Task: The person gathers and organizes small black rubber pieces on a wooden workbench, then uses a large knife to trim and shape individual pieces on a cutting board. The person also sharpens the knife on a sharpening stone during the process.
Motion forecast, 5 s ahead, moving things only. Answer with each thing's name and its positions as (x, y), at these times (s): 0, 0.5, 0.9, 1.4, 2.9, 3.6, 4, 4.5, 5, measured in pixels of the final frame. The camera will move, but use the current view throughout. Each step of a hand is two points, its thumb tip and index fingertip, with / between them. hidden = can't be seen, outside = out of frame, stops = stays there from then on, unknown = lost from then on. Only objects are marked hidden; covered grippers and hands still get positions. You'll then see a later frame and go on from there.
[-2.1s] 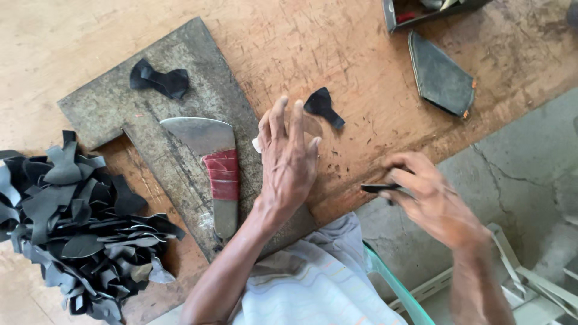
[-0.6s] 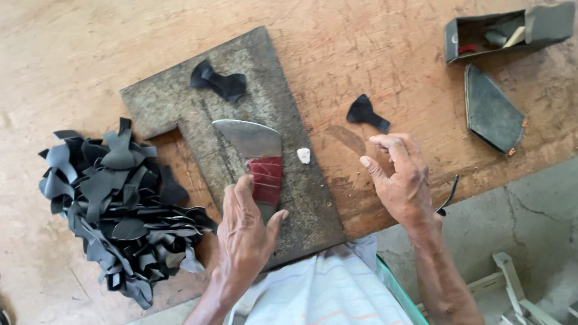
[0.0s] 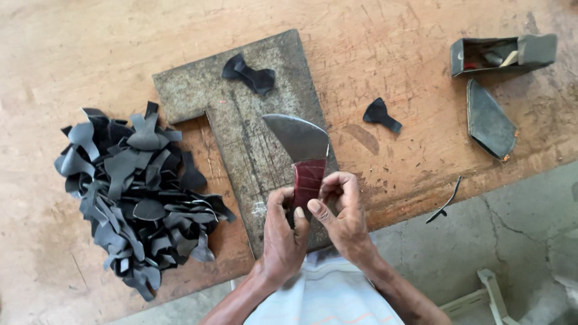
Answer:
large curved knife with red-wrapped handle: (308, 179) (441, 164) (438, 166) (416, 159) (415, 161) (415, 168) (473, 163) (499, 169) (577, 173)
flared black rubber piece: (380, 116) (380, 116) (388, 112) (275, 104) (274, 92) hidden hidden hidden hidden
small bunch of black rubber pieces: (248, 75) (248, 75) (248, 75) (248, 75) (253, 76) (244, 70) (261, 6) stops
open dark rectangular box with sharpening pad: (502, 54) (502, 54) (502, 54) (502, 54) (502, 54) (502, 54) (502, 54) (446, 71) (427, 91)
flat gray angular sharpening stone: (490, 121) (490, 121) (490, 121) (490, 121) (490, 121) (490, 121) (490, 121) (490, 121) (482, 134)
left hand: (300, 210)/(293, 192) (334, 158)/(332, 143) (400, 105)/(386, 82) (272, 91)/(258, 87) (276, 106)/(279, 75) (263, 75)/(251, 54) (417, 58)/(427, 10) (406, 107)/(420, 51) (455, 149)/(513, 110)
right hand: (312, 204)/(321, 179) (403, 161)/(392, 157) (415, 159)/(403, 156) (392, 161)/(383, 158) (387, 163)/(383, 157) (384, 170)/(381, 163) (434, 160)/(432, 153) (456, 164)/(452, 157) (532, 184)/(502, 162)

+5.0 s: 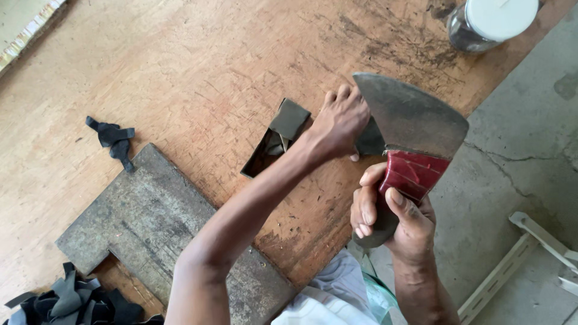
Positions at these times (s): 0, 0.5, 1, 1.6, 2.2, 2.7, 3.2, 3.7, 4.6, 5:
large curved knife with red-wrapped handle: (414, 173) (406, 182) (359, 182) (337, 207) (347, 200) (404, 185) (403, 205) (384, 188) (355, 254) (307, 235)
open dark rectangular box with sharpening pad: (275, 138) (275, 138) (279, 182) (255, 202) (255, 202) (255, 202) (276, 212) (273, 210) (284, 221) (282, 217)
flat gray angular sharpening stone: (368, 135) (293, 30) (274, 58) stops
left hand: (360, 156)/(387, 98) (316, 49)/(290, 5) (254, 196)/(266, 151) (297, 213)/(302, 199) (300, 208)/(307, 196) (265, 197)/(264, 161) (289, 220)/(269, 186) (284, 224)/(268, 189) (302, 251)/(275, 209) (302, 247)/(273, 209)
right hand: (395, 191)/(367, 176) (385, 199)/(368, 182) (355, 207)/(355, 174) (366, 236)/(401, 201) (398, 233)/(395, 165) (435, 154)/(415, 152) (445, 164)/(417, 177) (409, 136)/(394, 149) (318, 277)/(331, 268) (284, 264)/(289, 250)

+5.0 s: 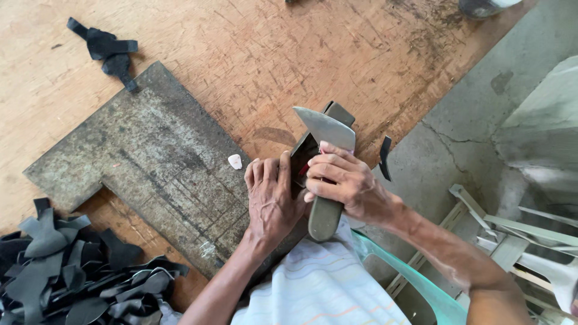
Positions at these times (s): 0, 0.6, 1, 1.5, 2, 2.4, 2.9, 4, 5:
large curved knife with red-wrapped handle: (328, 172) (353, 182) (370, 186) (369, 184) (360, 183) (414, 147) (404, 109) (417, 140) (395, 154)
left hand: (311, 190)/(285, 152) (305, 192)/(288, 150) (304, 192)/(286, 150) (303, 193)/(286, 149) (302, 194)/(286, 150) (302, 191)/(285, 151) (303, 193)/(286, 151) (297, 190)/(280, 151) (299, 187)/(280, 151)
right hand: (303, 200)/(309, 186) (317, 202)/(330, 198) (328, 202)/(344, 201) (325, 201)/(342, 202) (324, 202)/(337, 201) (448, 120)/(428, 141) (444, 78)/(425, 97) (449, 94)/(432, 118) (365, 139)/(366, 140)

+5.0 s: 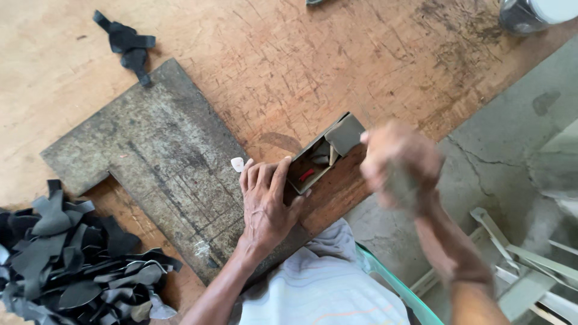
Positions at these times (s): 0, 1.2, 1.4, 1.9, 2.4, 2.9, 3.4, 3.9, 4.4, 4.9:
large curved knife with red-wrapped handle: (404, 176) (403, 170) (424, 181) (419, 186) (386, 211) (301, 152) (301, 178) (243, 171) (307, 164) (308, 152)
open dark rectangular box with sharpening pad: (324, 153) (325, 153) (325, 153) (325, 154) (328, 150) (375, 95) (345, 125) stops
left hand: (303, 195)/(287, 157) (301, 201)/(288, 160) (301, 202)/(288, 161) (301, 204)/(289, 162) (302, 198)/(292, 155) (333, 162)/(325, 131) (282, 270)/(256, 230) (278, 271)/(251, 239) (167, 279)/(146, 263) (233, 263)/(189, 254)
right hand: (373, 157)/(375, 157) (430, 159)/(414, 172) (464, 147)/(446, 168) (460, 156)/(443, 172) (353, 230)/(364, 223) (276, 163)/(288, 156) (280, 177)/(294, 170) (230, 181)/(246, 163) (337, 122)/(318, 149) (330, 106)/(314, 133)

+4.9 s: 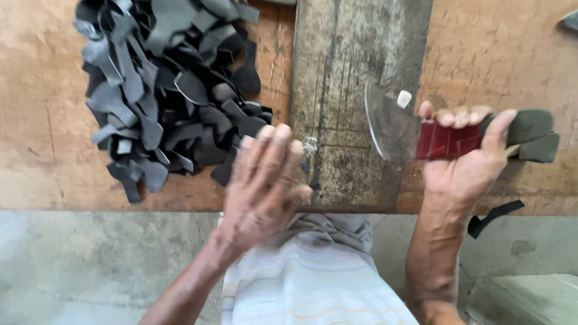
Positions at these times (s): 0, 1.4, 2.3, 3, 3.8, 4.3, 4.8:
large curved knife with red-wrapped handle: (447, 140) (478, 167) (458, 13) (446, 35) (446, 49) (446, 51) (446, 42)
flared black rubber piece: hidden (268, 116) (342, 39) (335, 59) (334, 64) (330, 60) (328, 59)
left hand: (304, 181)/(288, 140) (267, 144)/(268, 131) (344, 55)/(350, 33) (323, 70)/(334, 59) (323, 70)/(333, 62) (319, 68)/(327, 55) (325, 68)/(326, 56)
right hand: (520, 117)/(479, 128) (563, 169)/(505, 171) outside outside outside/(478, 16) outside/(479, 11) outside/(483, 5)

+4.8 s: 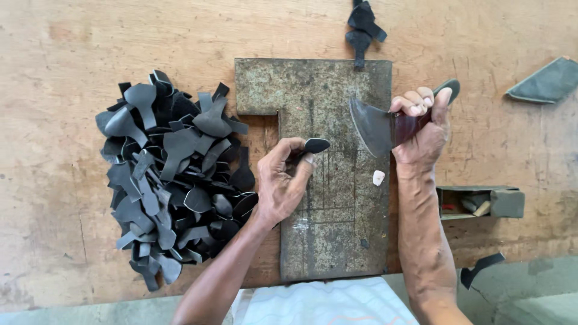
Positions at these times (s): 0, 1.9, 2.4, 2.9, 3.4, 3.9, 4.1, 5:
large curved knife with red-wrapped handle: (408, 125) hidden (356, 302) outside outside outside outside (313, 323)
flared black rubber piece: (310, 148) (317, 139) (296, 246) (296, 265) (299, 260) (302, 261) (301, 262) (302, 244)
left hand: (308, 155)/(307, 147) (312, 135)/(313, 128) (297, 247)/(287, 243) (293, 272)/(283, 268) (300, 263)/(310, 270) (300, 261)/(310, 267) stops

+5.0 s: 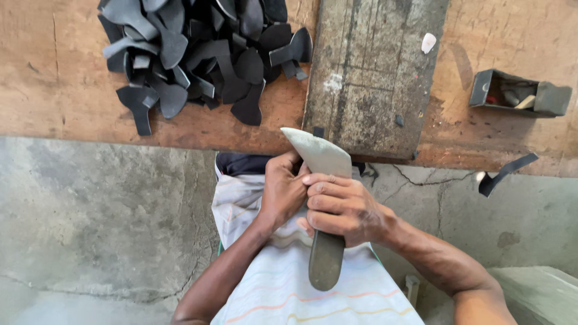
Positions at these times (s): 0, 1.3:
large curved knife with red-wrapped handle: (328, 206) (345, 212)
right hand: (303, 225)/(320, 221) (316, 226)/(332, 224)

